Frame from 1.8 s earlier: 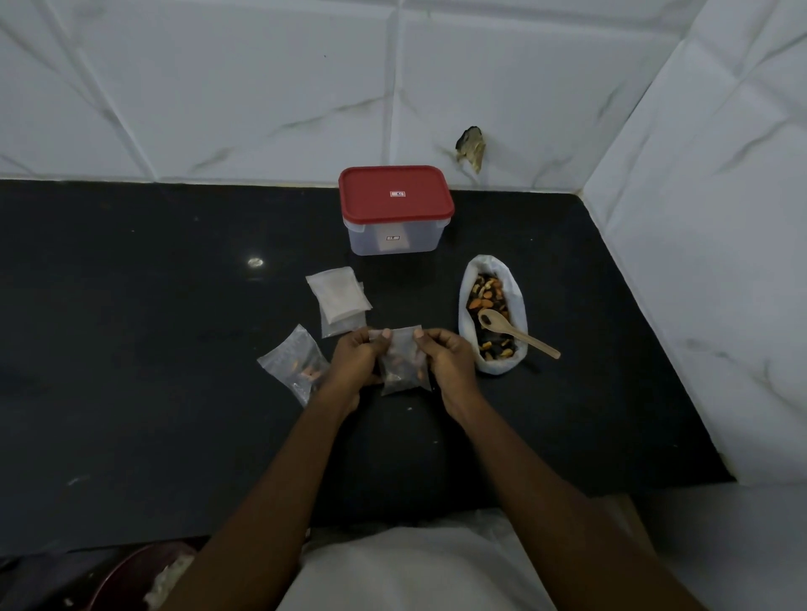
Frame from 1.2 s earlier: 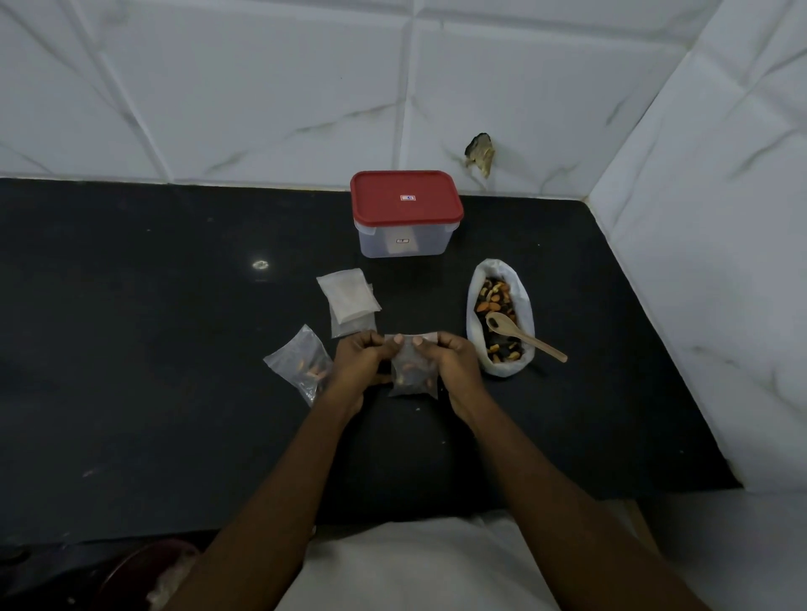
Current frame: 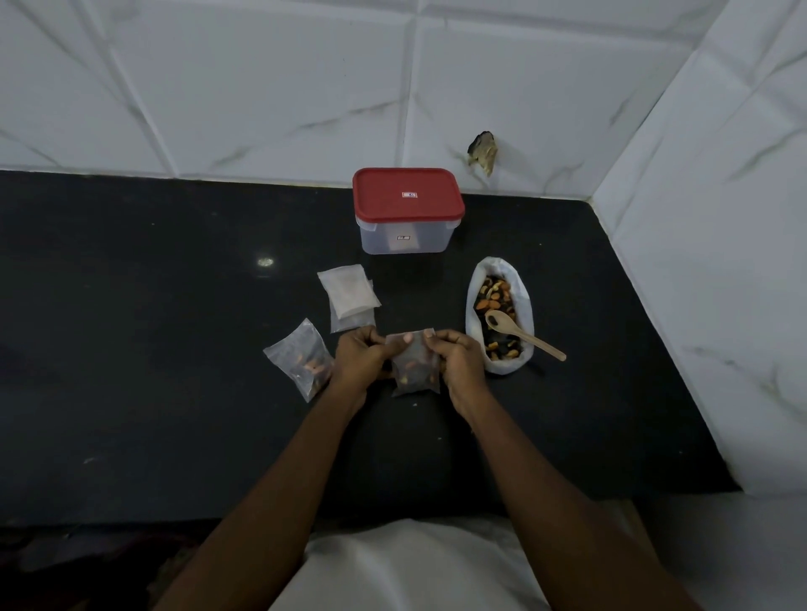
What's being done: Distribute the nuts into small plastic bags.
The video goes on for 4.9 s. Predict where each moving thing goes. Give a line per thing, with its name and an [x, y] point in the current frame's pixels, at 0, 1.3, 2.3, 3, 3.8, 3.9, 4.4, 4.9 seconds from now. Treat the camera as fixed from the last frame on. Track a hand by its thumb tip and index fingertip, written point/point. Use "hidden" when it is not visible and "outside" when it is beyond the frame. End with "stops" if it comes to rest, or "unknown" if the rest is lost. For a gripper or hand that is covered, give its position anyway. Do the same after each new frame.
small clear zip bag: [301, 359] [343, 355] [350, 366] stops
small clear zip bag: [348, 290] [348, 290] [339, 277] [411, 299] [417, 306] [414, 311] [414, 312] [418, 326]
left hand: [408, 338]/[387, 347] [372, 372]/[365, 336] [330, 273]/[326, 276] [396, 295]/[395, 283] [382, 299]/[386, 288] [385, 306]/[393, 295] [418, 347]/[413, 279] [440, 348]/[429, 300]
right hand: [421, 336]/[419, 342] [406, 352]/[420, 332] [423, 315]/[424, 310] [446, 296]/[446, 290] [442, 316]/[435, 297] [440, 321]/[432, 304] [427, 317]/[433, 304] [428, 318]/[443, 308]

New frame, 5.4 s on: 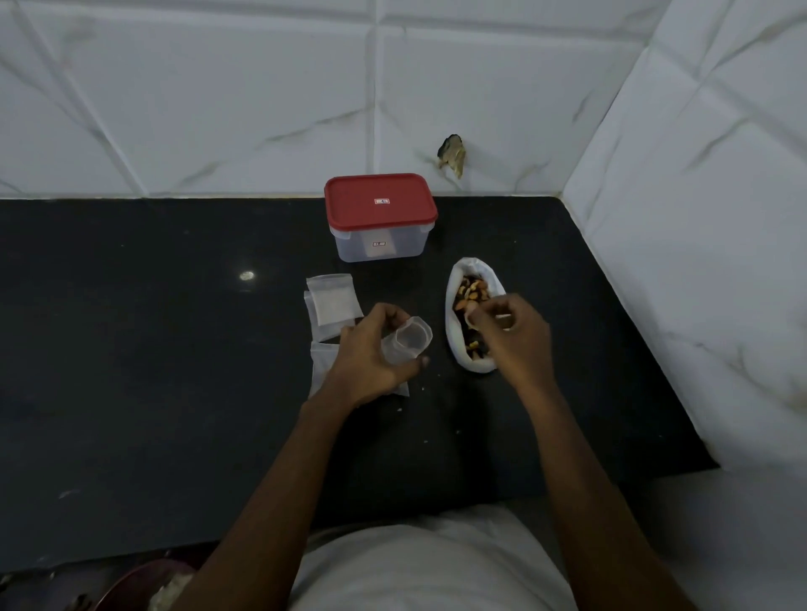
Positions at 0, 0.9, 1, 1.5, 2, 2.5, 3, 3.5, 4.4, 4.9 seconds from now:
small clear zip bag: [405, 341] [449, 315] [451, 316] [449, 320] [456, 322] [455, 317] [452, 318] [457, 314] [447, 330] [455, 329]
small wooden spoon: [501, 320] [521, 309] [516, 309] [506, 304] [490, 317] [494, 320] [497, 315] [475, 315] [514, 309] [494, 325]
left hand: [428, 358]/[411, 321] [459, 337]/[454, 294] [460, 337]/[455, 296] [458, 341]/[454, 306] [466, 343]/[459, 305] [468, 337]/[455, 304] [467, 335]/[450, 300] [480, 328]/[460, 298] [461, 345]/[453, 318] [465, 349]/[460, 318]
right hand: [471, 307]/[478, 308] [539, 298]/[535, 305] [534, 296]/[532, 304] [516, 286]/[526, 293] [502, 308]/[504, 315] [510, 309]/[511, 315] [516, 308]/[514, 313] [488, 306]/[479, 303] [528, 299]/[533, 304] [508, 318]/[508, 326]

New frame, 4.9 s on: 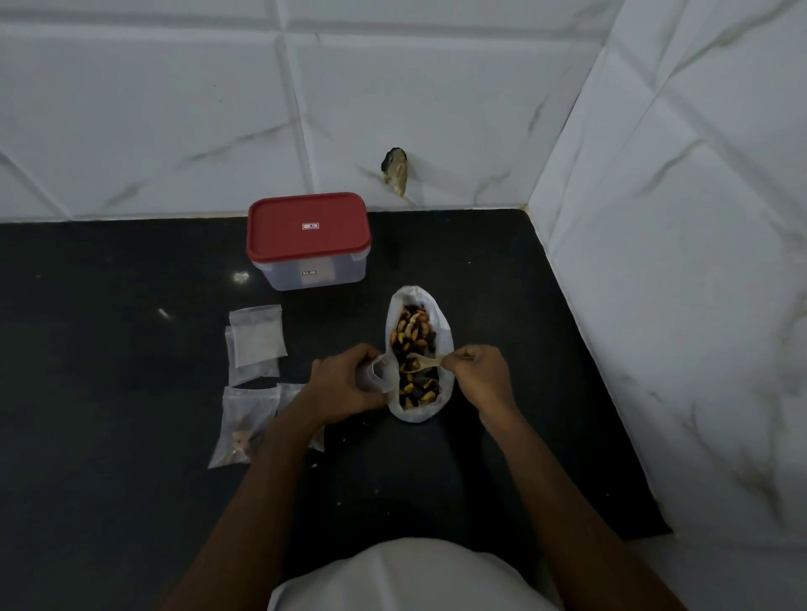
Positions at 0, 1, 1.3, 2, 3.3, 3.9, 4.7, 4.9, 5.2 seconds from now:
small clear zip bag: [380, 374] [384, 362] [380, 365] [378, 362] [362, 352] [341, 397] [299, 434] [323, 431] [346, 426]
left hand: [390, 397]/[386, 361] [397, 387]/[391, 349] [395, 387]/[386, 353] [391, 382]/[383, 345] [392, 355]/[357, 327] [341, 377]/[340, 365] [289, 399]/[296, 400] [317, 397]/[321, 400] [341, 395]/[343, 403]
right hand: [444, 359]/[443, 367] [441, 357]/[437, 365] [447, 363]/[444, 369] [441, 357]/[438, 363] [423, 360]/[423, 346] [369, 373]/[362, 375] [314, 399]/[314, 407] [342, 399]/[339, 410] [366, 393]/[360, 402]

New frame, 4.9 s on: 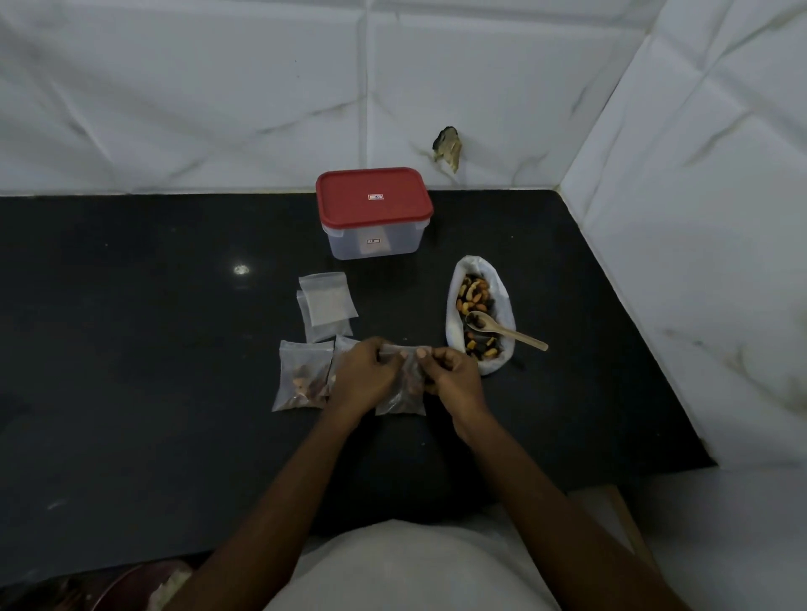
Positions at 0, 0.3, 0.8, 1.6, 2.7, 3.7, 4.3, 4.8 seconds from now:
small clear zip bag: [403, 380] [423, 376] [419, 376] [420, 377] [425, 374] [422, 379] [421, 381] [426, 384]
left hand: [398, 349]/[401, 352] [420, 347]/[423, 353] [419, 348]/[419, 356] [425, 352]/[421, 356] [414, 345]/[418, 350] [420, 346]/[420, 355] [425, 352]/[422, 354] [432, 362]/[414, 366]
right hand: [420, 352]/[414, 363] [438, 347]/[434, 355] [437, 349]/[431, 353] [439, 351]/[434, 355] [443, 349]/[438, 351] [431, 350]/[444, 367] [442, 353]/[436, 359] [447, 352]/[442, 361]

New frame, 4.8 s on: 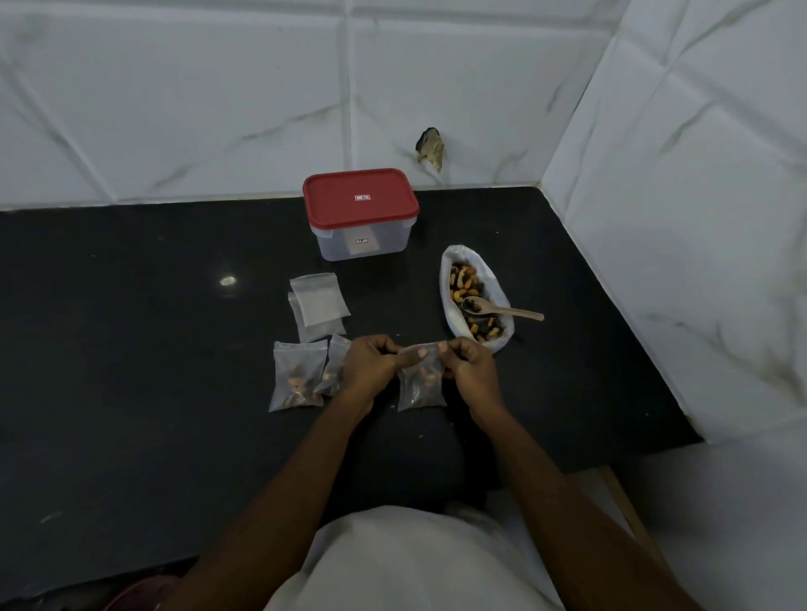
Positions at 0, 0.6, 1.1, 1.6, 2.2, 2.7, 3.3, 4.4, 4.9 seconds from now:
small clear zip bag: [421, 377] [415, 374] [401, 369] stops
small clear zip bag: [319, 299] [319, 299] [319, 299] [321, 297] [317, 298] [357, 283] [408, 301] [450, 316] [458, 308]
left hand: [426, 354]/[408, 359] [392, 345]/[389, 344] [379, 345]/[369, 342] [324, 309]/[295, 292] [312, 307]/[289, 298] [343, 291]/[338, 292] [385, 310]/[380, 297] [467, 332]/[457, 288] [476, 318]/[461, 296]
right hand: [440, 345]/[435, 354] [435, 343]/[431, 352] [417, 335]/[420, 343] [425, 317]/[424, 325] [419, 316]/[419, 320] [425, 298]/[423, 299] [442, 310]/[442, 302] [461, 314]/[464, 318] [512, 284]/[511, 291]

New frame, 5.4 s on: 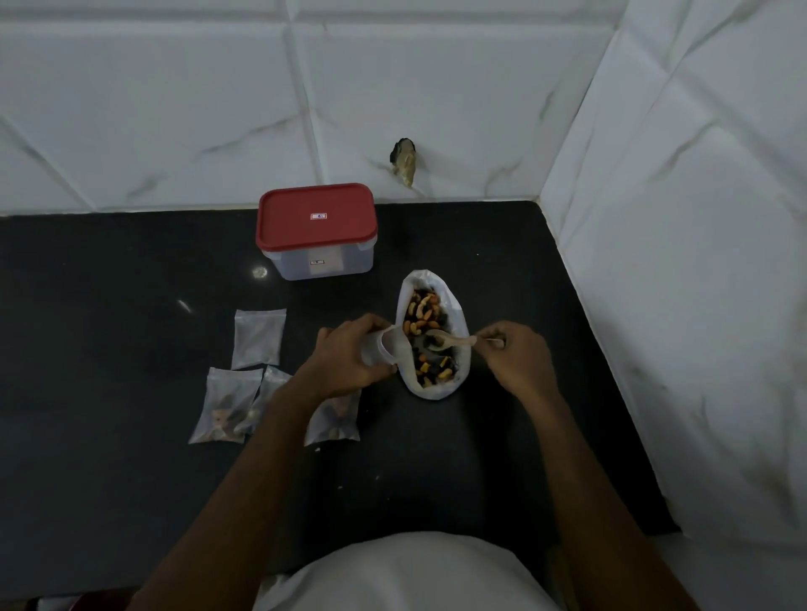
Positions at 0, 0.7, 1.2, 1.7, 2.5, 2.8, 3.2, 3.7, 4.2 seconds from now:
small clear zip bag: [385, 348] [395, 340] [396, 340] [390, 334] [388, 330] [388, 339] stops
small wooden spoon: [462, 340] [462, 323] [452, 326] [458, 331] [437, 319] [461, 323] [454, 340] [452, 344] [457, 338]
left hand: [397, 368]/[392, 329] [404, 364]/[403, 329] [404, 360]/[406, 328] [404, 352]/[393, 317] [407, 347]/[396, 317] [404, 354]/[391, 323] [404, 360]/[395, 327] stops
right hand: [473, 338]/[473, 339] [474, 312]/[472, 315] [460, 312]/[455, 317] [478, 319]/[471, 322] [460, 320]/[452, 309] [484, 313]/[479, 317] [467, 324]/[462, 328] [460, 336]/[457, 339] [476, 333]/[470, 336]

